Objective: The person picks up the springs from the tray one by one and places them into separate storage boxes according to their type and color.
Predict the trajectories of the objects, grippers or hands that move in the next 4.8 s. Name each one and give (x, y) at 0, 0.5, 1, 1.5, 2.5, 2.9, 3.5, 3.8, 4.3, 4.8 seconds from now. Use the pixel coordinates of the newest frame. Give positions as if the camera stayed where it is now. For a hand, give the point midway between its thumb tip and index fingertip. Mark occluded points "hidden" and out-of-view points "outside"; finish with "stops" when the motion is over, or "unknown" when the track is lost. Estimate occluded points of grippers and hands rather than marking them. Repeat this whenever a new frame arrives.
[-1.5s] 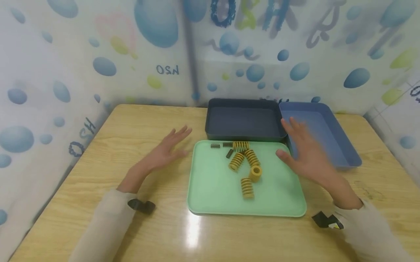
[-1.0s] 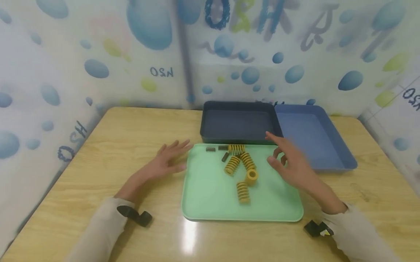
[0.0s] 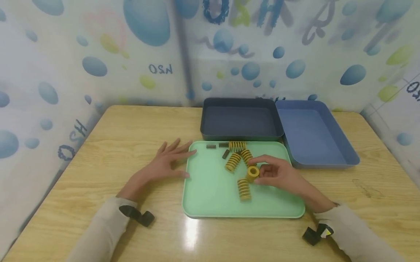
yellow coil spring: (253, 174) (253, 174) (253, 174) (253, 174) (257, 157) (258, 157) (256, 154) (256, 148) (251, 132) (241, 117)
right hand: (250, 172) (248, 174) (249, 174) (250, 173) (257, 155) (259, 155) (259, 156) (259, 150) (253, 134) (242, 119)

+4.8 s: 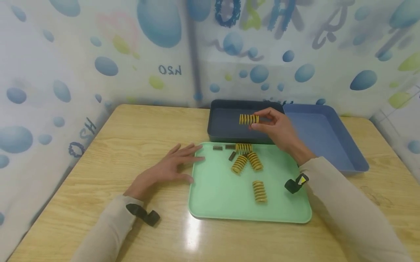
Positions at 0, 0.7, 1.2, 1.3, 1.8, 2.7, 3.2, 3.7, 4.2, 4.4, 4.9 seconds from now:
yellow coil spring: (249, 119) (235, 109) (233, 110) (234, 111) (239, 112) (238, 115) (238, 111) stops
right hand: (250, 121) (235, 110) (233, 110) (234, 110) (240, 110) (239, 114) (243, 107) (247, 106) (254, 124) (259, 134) (266, 160)

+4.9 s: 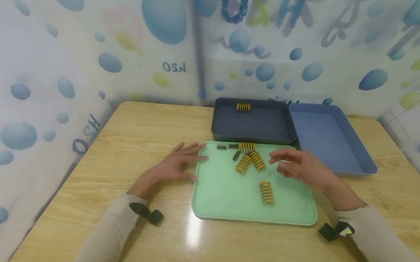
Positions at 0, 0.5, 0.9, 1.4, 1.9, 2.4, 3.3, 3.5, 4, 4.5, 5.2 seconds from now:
yellow coil spring: (266, 192) (266, 192) (266, 192) (270, 194) (267, 187) (267, 189) (268, 182) (270, 177) (275, 155) (274, 134) (268, 119)
right hand: (272, 161) (271, 176) (266, 183) (266, 188) (264, 186) (264, 188) (265, 181) (269, 176) (274, 154) (271, 133) (265, 118)

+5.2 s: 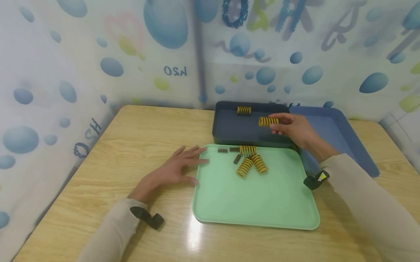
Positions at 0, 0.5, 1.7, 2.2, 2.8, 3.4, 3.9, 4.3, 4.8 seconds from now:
yellow coil spring: (269, 122) (263, 119) (261, 115) (261, 115) (261, 113) stops
right hand: (265, 121) (260, 118) (259, 114) (260, 114) (263, 112) (267, 107) (275, 111) (276, 125) (264, 154)

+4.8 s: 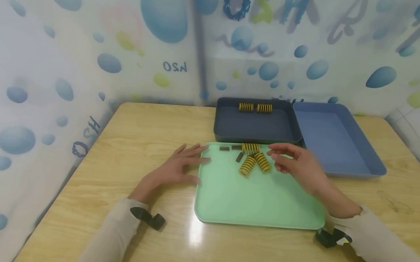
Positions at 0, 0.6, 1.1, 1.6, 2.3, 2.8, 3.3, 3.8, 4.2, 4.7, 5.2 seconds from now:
yellow coil spring: (263, 162) (263, 162) (264, 159) (267, 161) (267, 164) (267, 165) (269, 148) (251, 128) (240, 122) (231, 118) (227, 116)
right hand: (268, 152) (262, 156) (261, 161) (264, 162) (264, 163) (265, 163) (266, 147) (249, 127) (238, 121) (229, 117) (225, 115)

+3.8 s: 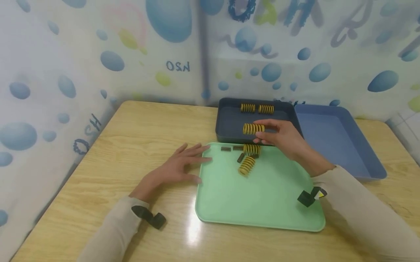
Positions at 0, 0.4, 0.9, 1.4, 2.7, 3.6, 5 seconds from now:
yellow coil spring: (254, 129) (243, 122) (233, 118) (229, 117) (228, 112) (229, 107) (229, 107)
right hand: (252, 128) (241, 122) (231, 117) (227, 116) (228, 109) (227, 107) (246, 151)

